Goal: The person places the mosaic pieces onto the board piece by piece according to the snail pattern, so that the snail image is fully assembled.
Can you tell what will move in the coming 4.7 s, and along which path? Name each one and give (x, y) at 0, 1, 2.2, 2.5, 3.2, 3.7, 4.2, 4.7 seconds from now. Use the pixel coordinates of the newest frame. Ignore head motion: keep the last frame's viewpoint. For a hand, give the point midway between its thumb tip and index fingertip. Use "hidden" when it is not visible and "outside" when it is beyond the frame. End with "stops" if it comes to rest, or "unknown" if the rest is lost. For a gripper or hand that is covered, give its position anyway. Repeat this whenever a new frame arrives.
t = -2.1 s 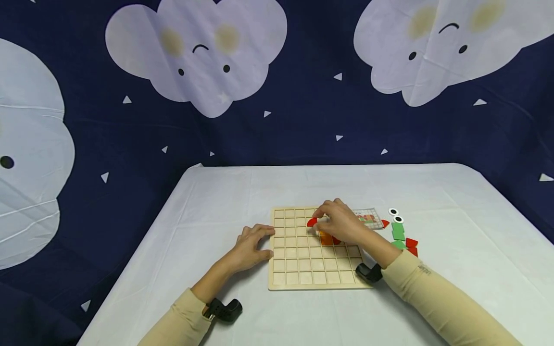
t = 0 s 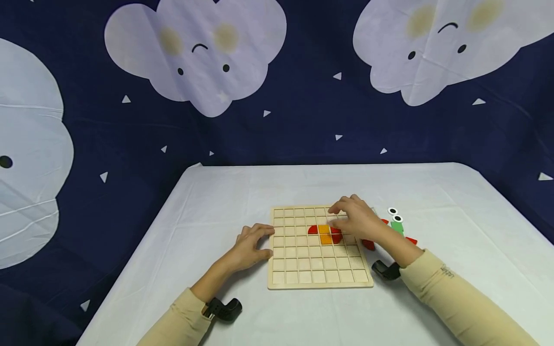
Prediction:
red quarter-circle tile: (369, 245) (369, 245) (368, 243) (360, 239) (318, 237) (316, 233) (314, 236) (314, 238)
right hand: (331, 219) (384, 233) (375, 245) (366, 242) (323, 241) (321, 238) stops

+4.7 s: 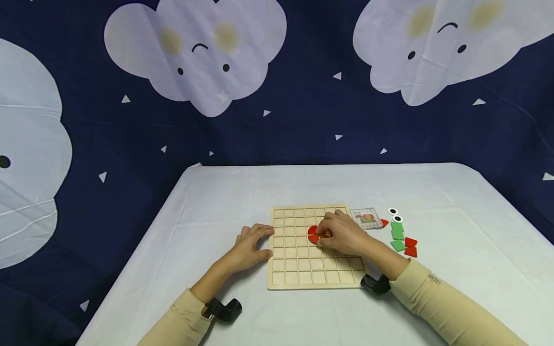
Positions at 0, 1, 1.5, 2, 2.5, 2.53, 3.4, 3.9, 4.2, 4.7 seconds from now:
green square tile: (398, 245) (398, 245) (398, 245) (398, 245) (399, 246) (399, 246) (369, 241) (337, 245) (328, 247) (327, 248)
right hand: (318, 241) (348, 230) (385, 240) (394, 247) (401, 246) (402, 246) (371, 244) (339, 248) (330, 251) (328, 253)

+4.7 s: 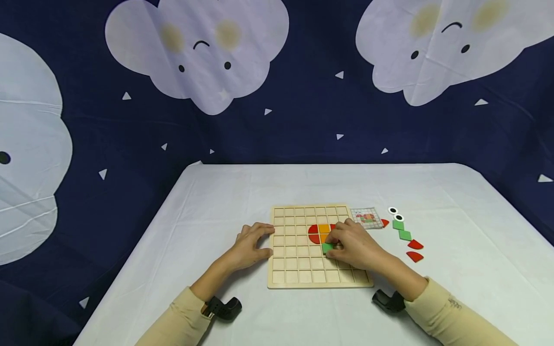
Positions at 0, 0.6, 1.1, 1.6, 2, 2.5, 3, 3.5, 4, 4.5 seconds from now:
red quarter-circle tile: (415, 257) (415, 257) (415, 257) (415, 257) (415, 257) (413, 254) (414, 255) (411, 253) (384, 248) (351, 247)
right hand: (329, 252) (329, 253) (329, 252) (347, 239) (388, 235) (410, 254) (415, 259) (412, 257) (385, 251) (353, 250)

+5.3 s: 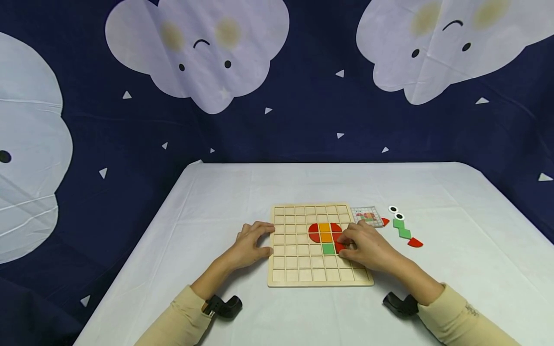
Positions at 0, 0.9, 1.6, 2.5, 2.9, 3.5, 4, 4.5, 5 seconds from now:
green square tile: (405, 234) (405, 234) (405, 234) (404, 234) (398, 232) (338, 242) (318, 246) stops
right hand: (340, 250) (344, 246) (400, 231) (408, 237) (402, 235) (343, 244) (321, 251) stops

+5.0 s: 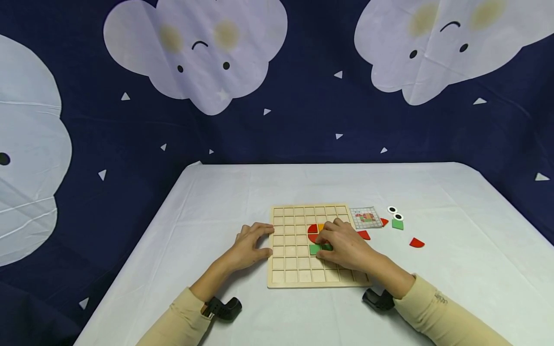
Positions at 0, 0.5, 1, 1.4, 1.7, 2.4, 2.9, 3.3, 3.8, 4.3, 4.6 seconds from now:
red quarter-circle tile: (416, 243) (416, 243) (416, 243) (416, 243) (417, 243) (420, 246) (409, 244) (354, 243) (308, 247) (302, 249) (302, 249)
right hand: (318, 252) (319, 251) (361, 237) (400, 239) (409, 244) (424, 249) (412, 248) (358, 245) (311, 251) (305, 253) (304, 254)

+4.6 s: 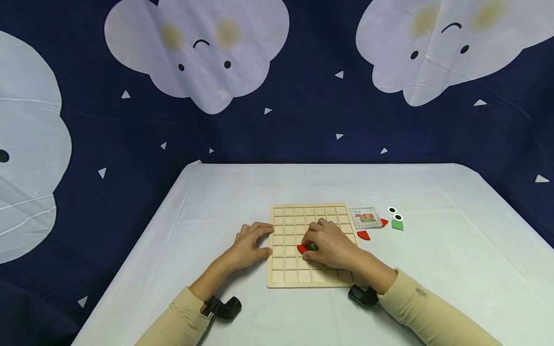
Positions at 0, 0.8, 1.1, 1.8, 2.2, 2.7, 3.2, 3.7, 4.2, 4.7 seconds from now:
green square tile: (397, 225) (397, 225) (397, 225) (397, 225) (397, 225) (397, 224) (395, 224) (353, 224) (310, 227) (301, 234)
right hand: (304, 254) (305, 253) (317, 245) (392, 228) (403, 228) (398, 226) (397, 225) (356, 226) (312, 230) (302, 237)

